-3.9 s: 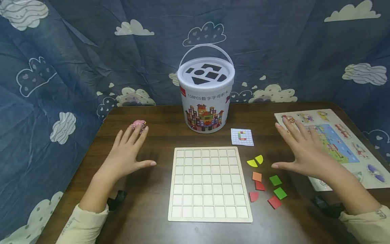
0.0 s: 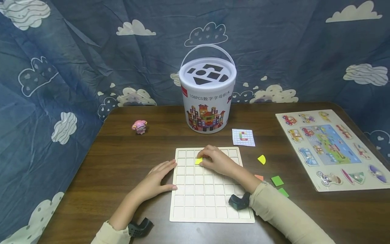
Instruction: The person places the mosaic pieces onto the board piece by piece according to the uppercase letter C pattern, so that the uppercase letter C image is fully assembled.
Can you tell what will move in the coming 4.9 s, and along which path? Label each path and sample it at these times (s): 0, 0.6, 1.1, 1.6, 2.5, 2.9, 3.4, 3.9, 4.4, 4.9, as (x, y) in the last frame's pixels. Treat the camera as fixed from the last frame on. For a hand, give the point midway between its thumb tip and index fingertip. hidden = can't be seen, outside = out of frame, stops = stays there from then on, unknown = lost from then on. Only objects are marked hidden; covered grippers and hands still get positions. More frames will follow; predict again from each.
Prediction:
red square tile: (277, 203) (277, 203) (277, 203) (277, 203) (272, 196) (257, 177) (221, 154) (209, 156) (208, 161) (207, 161)
right hand: (204, 160) (208, 156) (239, 159) (264, 185) (273, 197) (259, 178) (225, 154) (213, 155) (213, 160) (215, 159)

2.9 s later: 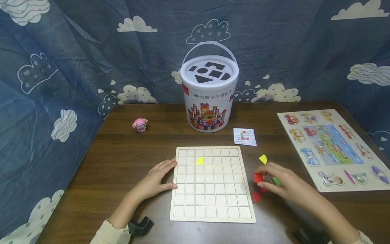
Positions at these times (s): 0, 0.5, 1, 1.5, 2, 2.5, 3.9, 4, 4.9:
yellow quarter-circle tile: (263, 159) (263, 159) (263, 159) (263, 159) (263, 159) hidden (261, 160) (259, 158) (219, 152)
red square tile: (258, 178) (222, 153) (210, 155) (209, 160) stops
right hand: (261, 179) (226, 154) (214, 155) (214, 159) (216, 158) (245, 151) (264, 158) (262, 157) (222, 152)

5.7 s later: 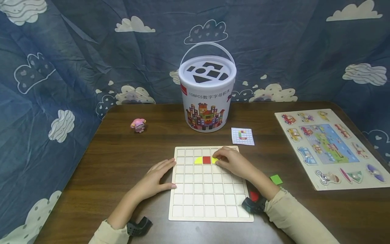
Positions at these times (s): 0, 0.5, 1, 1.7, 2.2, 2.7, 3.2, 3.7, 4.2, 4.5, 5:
green square tile: (276, 180) (276, 180) (276, 180) (269, 179) (247, 164) (206, 160) (201, 167) (199, 168) stops
right hand: (219, 159) (238, 154) (269, 172) (272, 179) (251, 164) (211, 161) (205, 168) (205, 168) (208, 165) (228, 160) (265, 178)

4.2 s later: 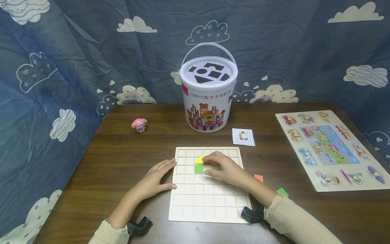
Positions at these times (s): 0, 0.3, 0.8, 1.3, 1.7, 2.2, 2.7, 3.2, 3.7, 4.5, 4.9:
green square tile: (283, 192) (283, 192) (283, 192) (283, 192) (281, 191) (248, 178) (210, 181) (200, 178) stops
right hand: (209, 166) (229, 160) (266, 178) (281, 194) (283, 191) (251, 180) (215, 181) (204, 178) (202, 178) (232, 176) (254, 190)

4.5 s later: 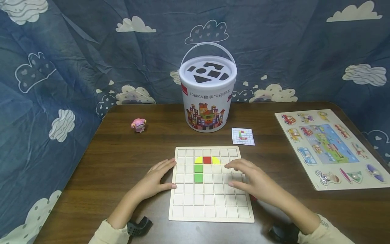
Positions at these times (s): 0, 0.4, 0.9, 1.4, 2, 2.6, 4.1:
red quarter-circle tile: (255, 195) (255, 195) (255, 197) (249, 190) (212, 187) (201, 188) (200, 188)
right hand: (231, 175) (254, 189) (256, 197) (251, 190) (216, 187) (204, 188) (245, 172)

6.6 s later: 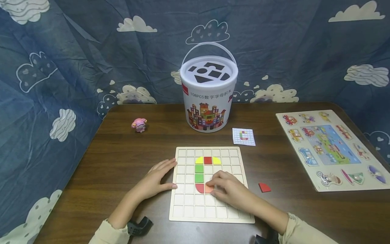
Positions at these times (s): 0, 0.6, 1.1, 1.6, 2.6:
red square tile: (264, 188) (264, 188) (264, 188) (264, 191) (230, 185)
right hand: (214, 188) (236, 181) (263, 188) (266, 190) (234, 186)

